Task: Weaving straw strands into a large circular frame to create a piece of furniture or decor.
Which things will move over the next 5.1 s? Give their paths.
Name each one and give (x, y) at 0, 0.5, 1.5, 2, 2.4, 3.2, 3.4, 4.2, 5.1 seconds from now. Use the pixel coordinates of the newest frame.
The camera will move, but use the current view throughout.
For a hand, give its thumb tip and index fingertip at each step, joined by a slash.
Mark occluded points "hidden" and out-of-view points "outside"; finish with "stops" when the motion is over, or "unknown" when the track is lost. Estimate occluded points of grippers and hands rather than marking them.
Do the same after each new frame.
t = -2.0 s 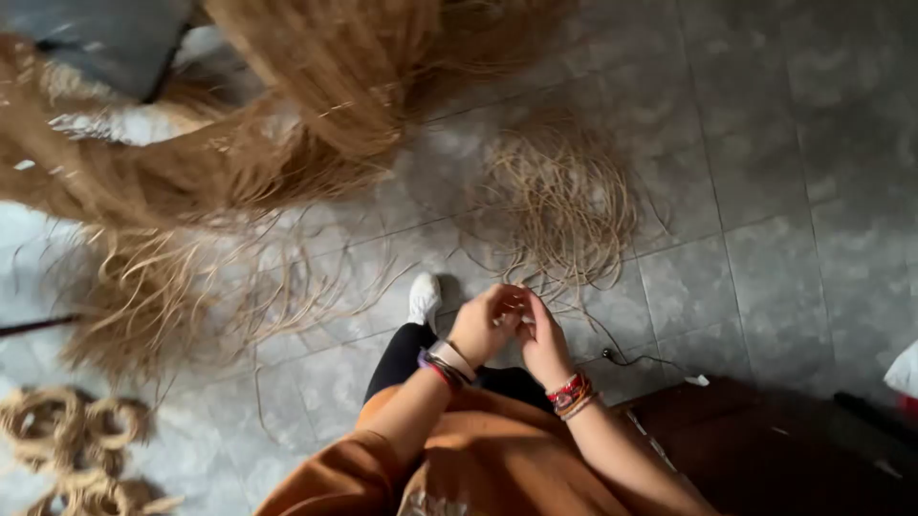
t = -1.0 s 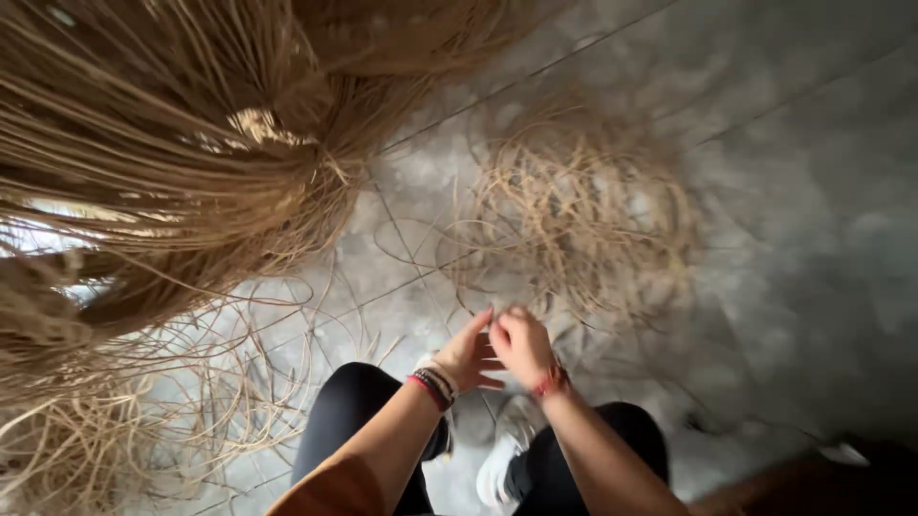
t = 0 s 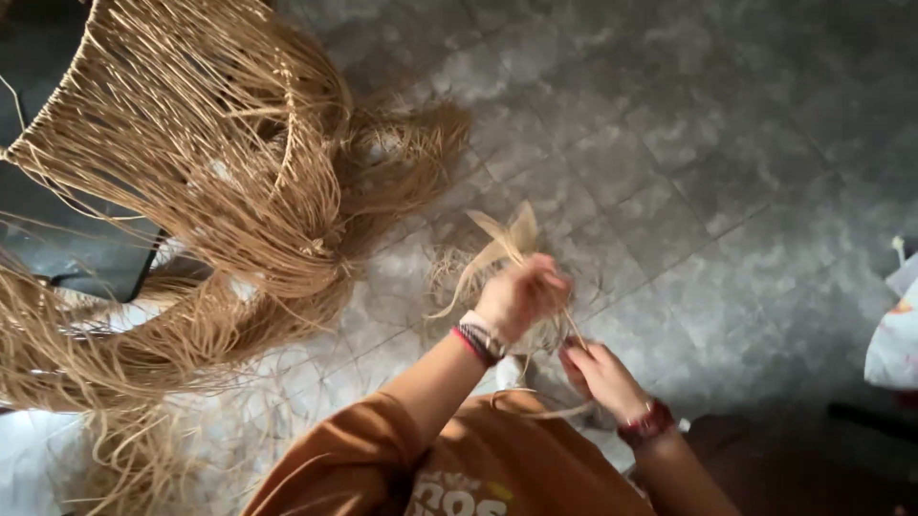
long straw strand: (552, 294) (581, 242) (596, 365) (603, 239) (610, 307) (584, 313) (601, 235) (582, 318) (572, 286)
left hand: (543, 263)/(555, 264) (506, 265)/(519, 268) (486, 251)/(493, 249) (561, 364)/(543, 363) (541, 260)/(556, 275) (539, 238)/(557, 245) (586, 361)/(581, 375) (507, 231)/(520, 233) (481, 212)/(489, 220)
right hand: (558, 350)/(559, 363) (616, 261)/(603, 262) (611, 287)/(606, 301) (617, 225)/(596, 243) (629, 304)/(614, 319) (631, 297)/(608, 307) (619, 242)/(592, 246) (612, 345)/(621, 365) (619, 316)/(611, 339)

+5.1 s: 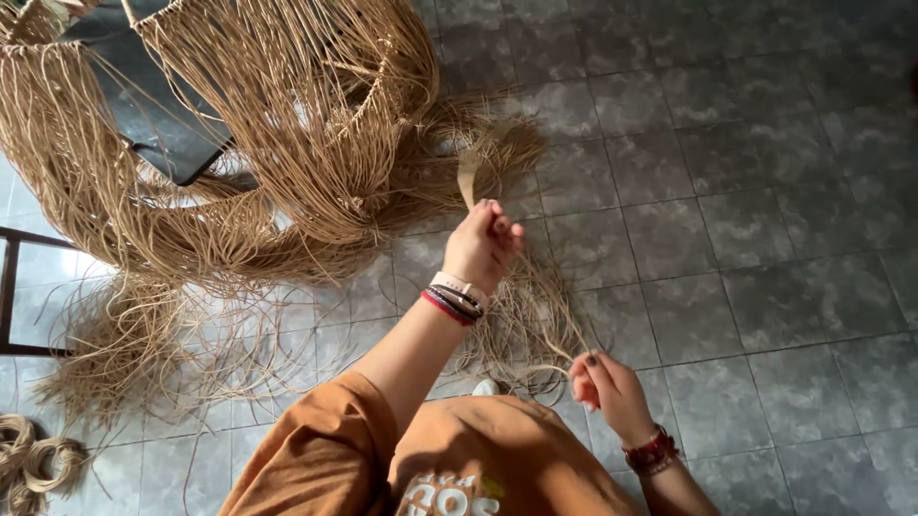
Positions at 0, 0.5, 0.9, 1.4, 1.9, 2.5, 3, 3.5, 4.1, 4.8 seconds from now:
long straw strand: (552, 308) (545, 329) (523, 320) (520, 295) (541, 308) (462, 274) (320, 239) (196, 228) (146, 159) (154, 105)
left hand: (493, 206)/(496, 215) (421, 205)/(448, 204) (467, 235)/(493, 242) (514, 266)/(543, 270) (456, 274)/(443, 281) (309, 297)/(308, 297) (201, 294)/(210, 292) (139, 280)/(136, 276) (120, 191)/(112, 128) (135, 114)/(136, 112)
right hand: (590, 358)/(574, 377) (598, 357)/(582, 365) (566, 332)/(548, 341) (554, 331)/(537, 353) (618, 333)/(605, 334) (575, 266)/(574, 280) (413, 220)/(414, 231) (247, 207)/(264, 219) (178, 172)/(196, 171) (170, 100)/(177, 105)

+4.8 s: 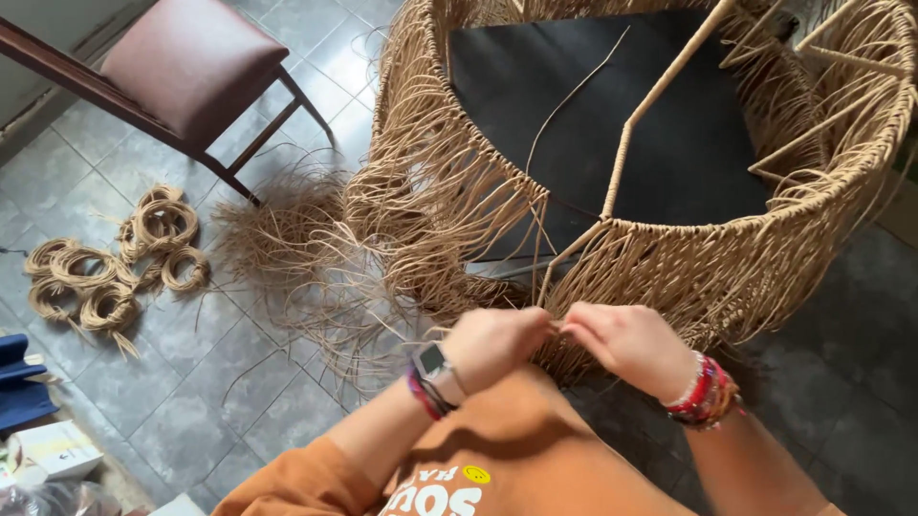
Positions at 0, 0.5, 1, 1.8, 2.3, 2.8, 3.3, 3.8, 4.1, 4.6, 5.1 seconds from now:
long straw strand: (556, 327) (552, 287) (551, 294) (543, 165) (568, 243) (583, 235) (570, 254) (556, 264) (554, 258) (551, 278) (550, 274)
left hand: (540, 340)/(540, 330) (501, 282)/(504, 278) (504, 294)/(506, 292) (561, 237)/(557, 198) (562, 291)/(563, 285) (582, 226)/(572, 213) (558, 289)/(554, 292) (548, 303)/(529, 302) (555, 297)/(539, 262) (542, 340)/(540, 341) (550, 334)/(541, 337)
right hand: (573, 331)/(568, 323) (613, 304)/(609, 308) (600, 304)/(599, 303) (573, 183)/(576, 181) (570, 274)/(555, 258) (587, 252)/(592, 237) (577, 268)/(567, 264) (566, 262)/(562, 269) (563, 258)/(556, 261) (565, 263)/(557, 263) (559, 253)/(543, 254)

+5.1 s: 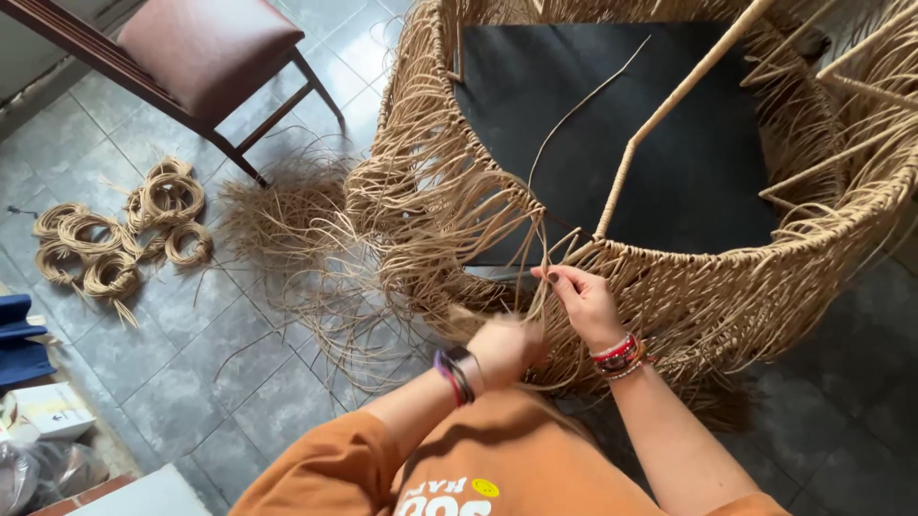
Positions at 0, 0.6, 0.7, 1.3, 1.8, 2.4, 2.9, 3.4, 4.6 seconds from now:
long straw strand: (541, 287) (540, 289) (536, 293) (530, 281) (542, 277) (542, 277) (533, 285) (532, 259) (553, 239)
left hand: (535, 346)/(526, 348) (529, 345)/(534, 351) (528, 372)/(521, 371) (509, 295)/(516, 291) (527, 309)/(519, 316) (550, 318)/(548, 325) (499, 352)/(488, 351) (528, 309)/(531, 307) (527, 176)/(537, 181)
right hand: (550, 267)/(534, 266) (557, 276)/(540, 265) (560, 276)/(542, 266) (554, 281)/(538, 269) (549, 279)/(543, 269) (554, 275)/(530, 270) (551, 268)/(527, 263) (540, 262)/(518, 250) (555, 265)/(550, 252)

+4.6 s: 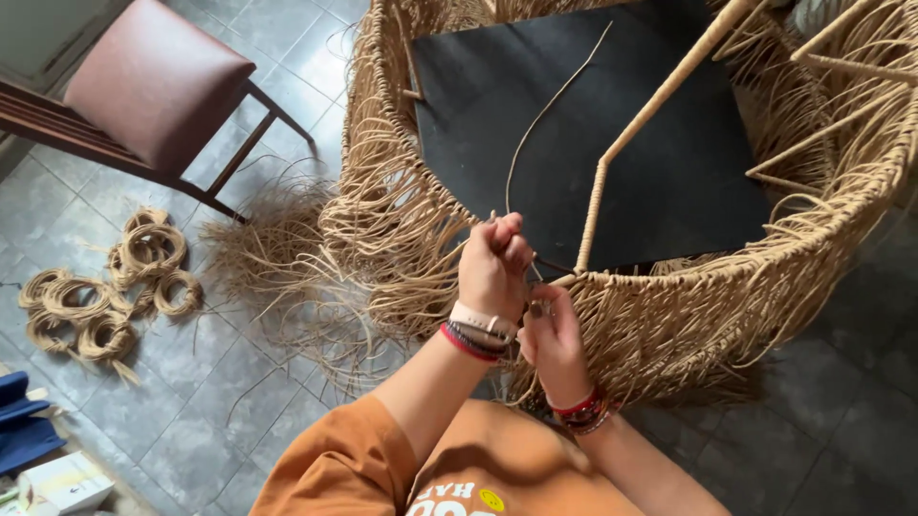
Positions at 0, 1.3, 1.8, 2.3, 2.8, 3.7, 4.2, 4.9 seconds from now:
long straw strand: (534, 280) (523, 310) (532, 295) (453, 304) (423, 311) hidden hidden hidden
long straw strand: hidden hidden hidden hidden hidden hidden (556, 456) outside
left hand: (496, 220)/(507, 225) (492, 327)/(511, 339) (513, 306)/(521, 321) (362, 310)/(371, 310) (334, 267)/(327, 287) (557, 504)/(569, 508) (525, 467)/(523, 475) outside
right hand: (540, 308)/(532, 296) (516, 357)/(506, 372) (543, 270)/(545, 257) (528, 275)/(526, 254) (494, 443)/(494, 423) (538, 513)/(545, 512) (583, 470)/(577, 468) outside

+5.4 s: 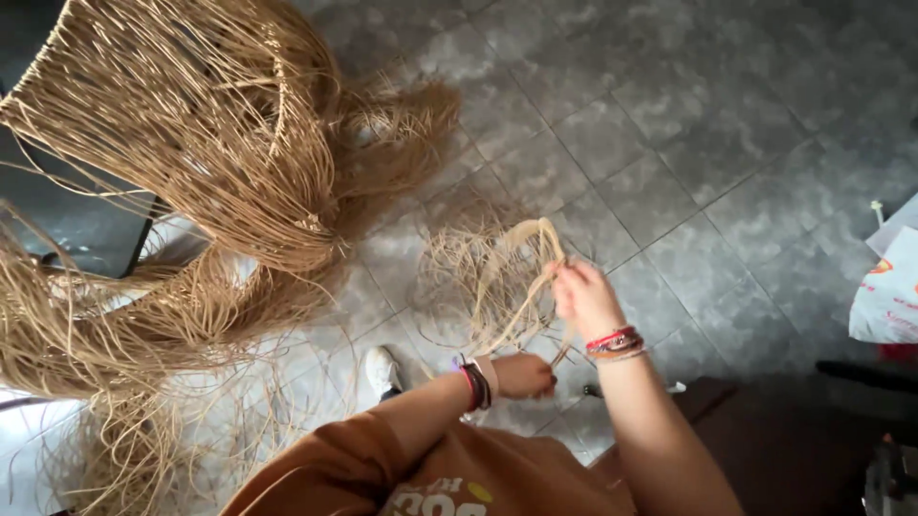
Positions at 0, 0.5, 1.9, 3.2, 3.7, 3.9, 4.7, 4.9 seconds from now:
long straw strand: (534, 287) (570, 260) (571, 301) (553, 285) (566, 292) (519, 268) (546, 297) (534, 274)
left hand: (558, 377)/(552, 393) (577, 290)/(593, 295) (509, 292)/(519, 300) (545, 324)/(565, 317) (549, 343)/(562, 352) (523, 270)/(540, 275) (536, 314)/(544, 338) (520, 313)/(536, 317)
right hand: (555, 272)/(545, 270) (639, 322)/(638, 312) (607, 323)/(593, 355) (575, 335)/(561, 346) (601, 305)/(594, 324) (554, 391)/(545, 400) (565, 312)/(541, 307) (591, 278)/(578, 283)

